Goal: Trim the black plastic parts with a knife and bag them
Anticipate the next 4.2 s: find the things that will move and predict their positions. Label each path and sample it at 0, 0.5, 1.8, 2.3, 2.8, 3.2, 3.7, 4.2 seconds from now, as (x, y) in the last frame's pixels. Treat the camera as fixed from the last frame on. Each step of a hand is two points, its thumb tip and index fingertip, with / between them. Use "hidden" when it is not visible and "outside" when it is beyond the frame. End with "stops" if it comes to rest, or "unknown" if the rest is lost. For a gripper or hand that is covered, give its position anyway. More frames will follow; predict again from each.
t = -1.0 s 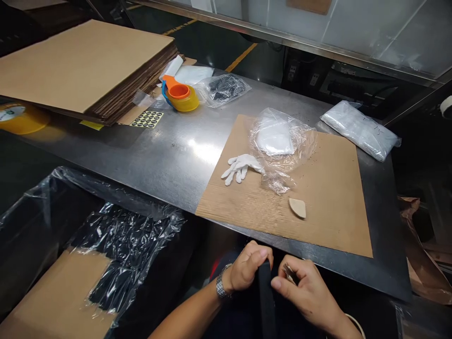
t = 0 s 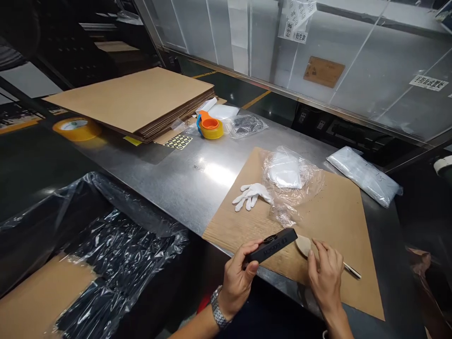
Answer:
small clear plastic bag: hidden hidden hidden (288, 180) (289, 208) (289, 229) (279, 234) (273, 228)
left hand: (255, 263)/(259, 248) (255, 264)/(260, 252) (266, 252)/(267, 246) unknown
right hand: (312, 253)/(311, 241) (290, 245)/(291, 233) (282, 178)/(284, 174) (290, 175)/(290, 173) (297, 208)/(290, 207) (300, 221)/(282, 229) (279, 239)/(285, 246) (265, 248)/(269, 254)

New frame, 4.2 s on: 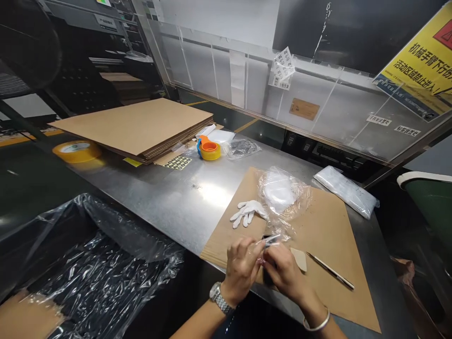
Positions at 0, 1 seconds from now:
black plastic housing: (267, 276) (258, 285)
small clear plastic bag: (270, 239) (246, 246)
left hand: (256, 252)/(261, 244) (241, 256)/(245, 255)
right hand: (264, 258)/(268, 264) (264, 282)/(262, 297)

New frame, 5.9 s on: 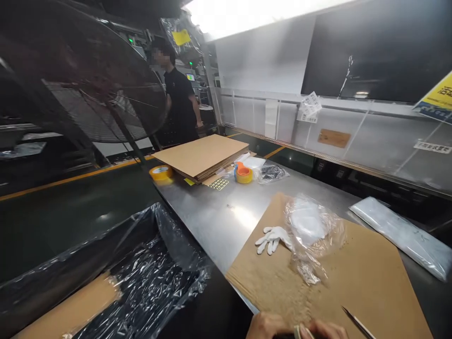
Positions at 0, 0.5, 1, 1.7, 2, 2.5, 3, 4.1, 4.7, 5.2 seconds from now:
black plastic housing: (284, 336) outside outside outside outside (281, 336) (273, 323) (283, 325) (296, 330) (288, 321)
slim utility knife: (364, 329) (364, 329) (364, 329) (364, 329) (364, 329) (364, 329) (364, 329) (364, 329) (364, 329) (376, 335)
beige wedge-shaped pad: hidden outside outside (299, 337) outside outside outside (338, 314) stops
left hand: outside outside (282, 292)/(297, 300) (282, 309)/(313, 338) (281, 302)/(302, 309) (284, 295)/(296, 297) (277, 288)/(287, 302) (285, 291)/(303, 306) (287, 295)/(310, 314) (279, 289)/(301, 308)

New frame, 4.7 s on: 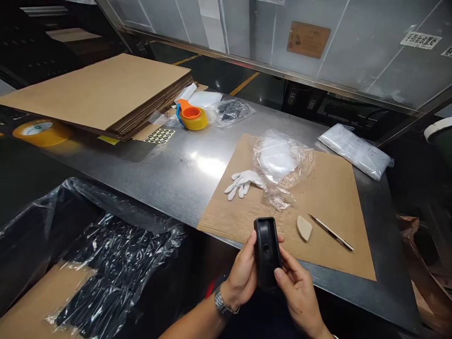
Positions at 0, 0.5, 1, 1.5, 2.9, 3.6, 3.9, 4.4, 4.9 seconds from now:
black plastic housing: (267, 252) (259, 248) (249, 241) (243, 242) (237, 241) (226, 247) (225, 248) (234, 242) (243, 244)
slim utility knife: (331, 232) (331, 232) (300, 272) (268, 302) (271, 299) (262, 298) (262, 298) (270, 291) (284, 287)
left hand: (257, 229)/(279, 237) (249, 227)/(270, 235) (236, 220)/(258, 224) (228, 221)/(252, 226) (218, 231)/(242, 223) (202, 246)/(222, 225) (201, 247)/(217, 223) (212, 233)/(240, 226) (229, 224)/(251, 228)
right hand: (276, 269)/(275, 245) (319, 230)/(319, 221) (300, 270)/(291, 269) (262, 295)/(267, 326) (265, 295)/(267, 319) (271, 293)/(264, 282) (272, 293)/(263, 282) (280, 297)/(271, 277) (284, 289)/(278, 267)

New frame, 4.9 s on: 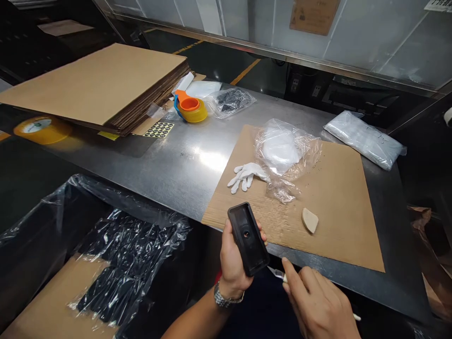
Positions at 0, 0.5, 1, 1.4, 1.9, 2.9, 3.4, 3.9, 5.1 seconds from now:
slim utility knife: (292, 282) (291, 282) (292, 281) (293, 281) (294, 282) (294, 282) (295, 282) (297, 282) (296, 297)
left hand: (233, 218)/(255, 221) (229, 220)/(254, 222) (230, 220)/(256, 221) (231, 220)/(257, 223) (230, 226)/(257, 224) (233, 232)/(258, 226) unknown
right hand: (292, 283)/(284, 261) (286, 283)/(282, 262) (286, 284)/(282, 262) (288, 283)/(283, 261) (289, 285)/(283, 264) (289, 285)/(283, 265) (292, 283)/(284, 264) (294, 282)/(286, 263) (285, 273)/(280, 297)

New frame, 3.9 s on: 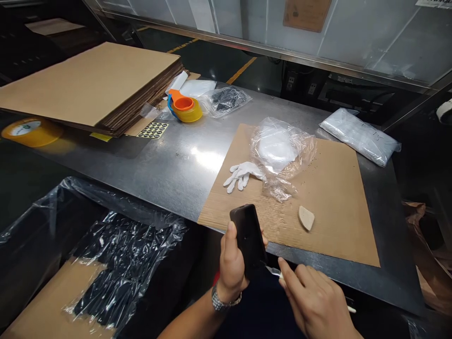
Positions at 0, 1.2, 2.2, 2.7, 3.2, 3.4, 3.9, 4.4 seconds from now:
black plastic housing: (249, 240) (249, 237) (256, 241) (263, 247) (262, 241) (265, 244) (269, 253) (271, 269)
slim utility knife: (290, 280) (290, 295) (294, 266) (288, 267) (292, 267) (327, 238) (332, 234) (332, 234)
left hand: (233, 220)/(260, 226) (234, 214)/(262, 225) (240, 218)/(265, 225) (249, 231)/(272, 234) (248, 220)/(273, 233) (257, 219)/(278, 234) (266, 227)/(284, 244) (273, 237)/(287, 244)
right hand: (288, 279)/(280, 261) (279, 270)/(275, 295) (276, 262)/(279, 271) (278, 268)/(290, 276) (283, 269)/(288, 279) (314, 233)/(313, 239) (301, 230)/(301, 216) (260, 281)/(263, 242)

